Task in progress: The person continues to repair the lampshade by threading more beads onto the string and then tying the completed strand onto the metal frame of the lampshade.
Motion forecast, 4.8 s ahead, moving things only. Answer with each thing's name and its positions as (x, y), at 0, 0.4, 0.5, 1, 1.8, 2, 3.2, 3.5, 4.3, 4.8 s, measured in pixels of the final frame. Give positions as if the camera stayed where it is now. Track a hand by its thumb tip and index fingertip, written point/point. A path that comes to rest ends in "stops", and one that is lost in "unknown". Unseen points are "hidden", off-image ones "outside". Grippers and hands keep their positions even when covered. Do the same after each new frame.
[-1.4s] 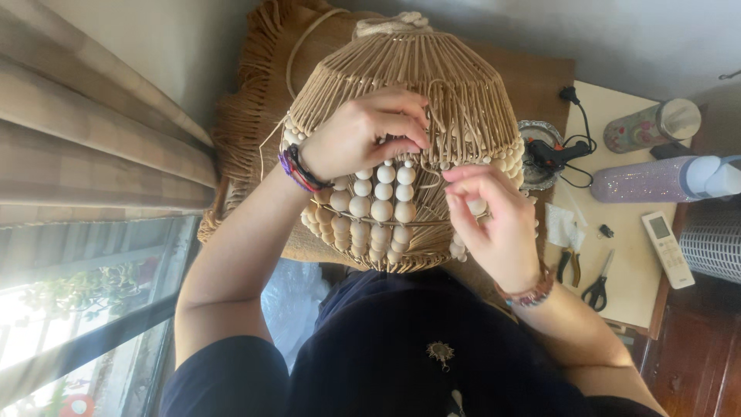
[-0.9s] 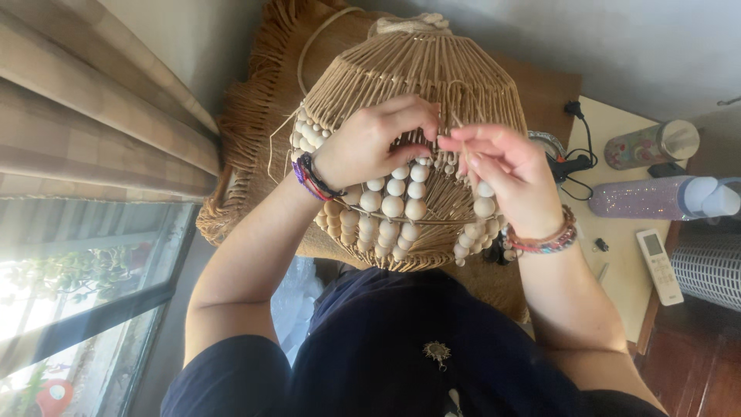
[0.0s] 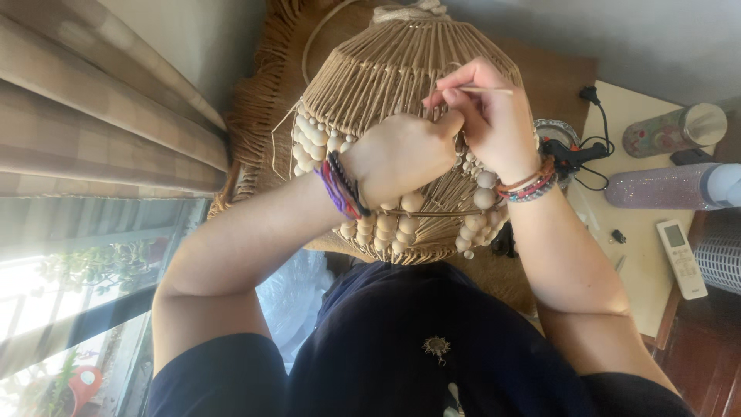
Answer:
strand of wooden beads on twine: (411, 204) (417, 203) (419, 203) (416, 203) (418, 201) (419, 203) (436, 180) (439, 185) (432, 198) (424, 201)
left hand: (433, 138)/(430, 143) (448, 147)/(438, 145) (451, 150)/(443, 146) (448, 150)/(442, 146) (444, 136)/(441, 130) (439, 133)/(433, 133) (457, 231)/(443, 224) (447, 238)/(440, 227) (419, 211)/(417, 221) (405, 208)/(401, 223)
right hand: (449, 86)/(443, 92) (485, 105)/(482, 88) (470, 139)/(469, 127) (448, 159)/(451, 167) (438, 186)/(436, 163) (437, 196)/(424, 185) (448, 233)/(453, 217) (440, 256)/(454, 251) (397, 253)/(420, 247) (406, 255)/(413, 253)

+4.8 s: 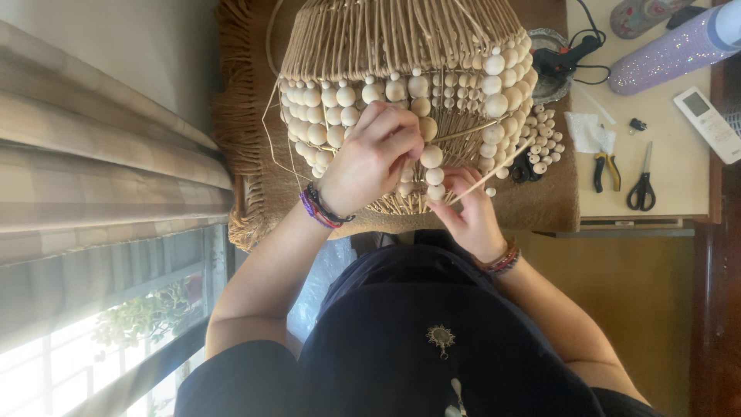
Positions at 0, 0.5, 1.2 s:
strand of wooden beads on twine: (428, 131) (441, 125) (452, 126)
left hand: (411, 141)/(413, 155) (421, 160)/(421, 139) (440, 156)/(475, 142)
right hand: (428, 194)/(435, 191) (449, 197)/(439, 188) (479, 202)/(473, 232)

